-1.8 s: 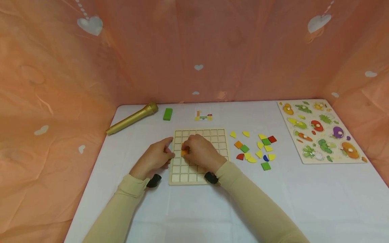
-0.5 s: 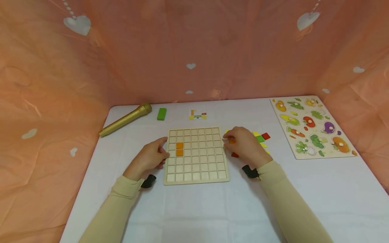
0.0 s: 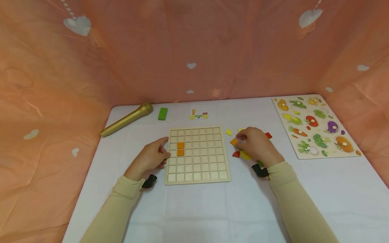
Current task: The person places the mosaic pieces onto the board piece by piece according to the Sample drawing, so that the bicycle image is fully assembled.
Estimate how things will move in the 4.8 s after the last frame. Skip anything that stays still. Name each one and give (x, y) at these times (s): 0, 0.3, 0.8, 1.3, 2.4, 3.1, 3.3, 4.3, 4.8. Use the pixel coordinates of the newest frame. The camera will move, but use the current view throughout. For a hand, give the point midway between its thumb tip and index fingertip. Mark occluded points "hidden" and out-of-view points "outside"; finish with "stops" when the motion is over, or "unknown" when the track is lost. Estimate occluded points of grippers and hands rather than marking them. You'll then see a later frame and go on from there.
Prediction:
orange square mosaic piece: (234, 142) (234, 142) (233, 142) (232, 143) (181, 156) (180, 160) stops
right hand: (234, 142) (233, 144) (231, 145) (229, 145) (180, 156) (179, 160) (179, 160) (179, 161) (191, 151)

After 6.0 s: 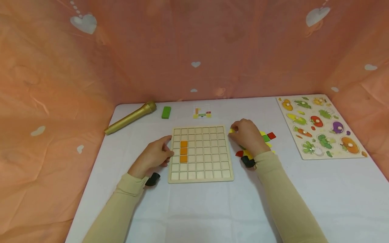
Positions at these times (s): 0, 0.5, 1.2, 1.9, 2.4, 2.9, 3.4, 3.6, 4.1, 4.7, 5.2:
yellow quarter-circle mosaic piece: (232, 131) (231, 132) (213, 136) (190, 144) stops
right hand: (229, 132) (229, 133) (209, 137) (187, 145) (187, 143) (188, 145) (187, 145) (188, 145) (188, 145) (188, 145) (209, 144)

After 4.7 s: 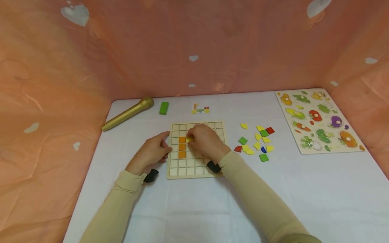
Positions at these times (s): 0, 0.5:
right hand: (186, 140) (208, 140)

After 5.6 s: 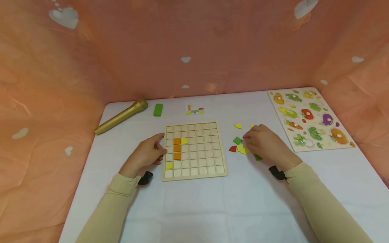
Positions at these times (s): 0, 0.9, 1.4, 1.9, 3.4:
yellow quarter-circle mosaic piece: hidden (257, 138) (256, 137) (243, 137) (175, 164)
right hand: (243, 145) (254, 140) (252, 139) (240, 139) (174, 166)

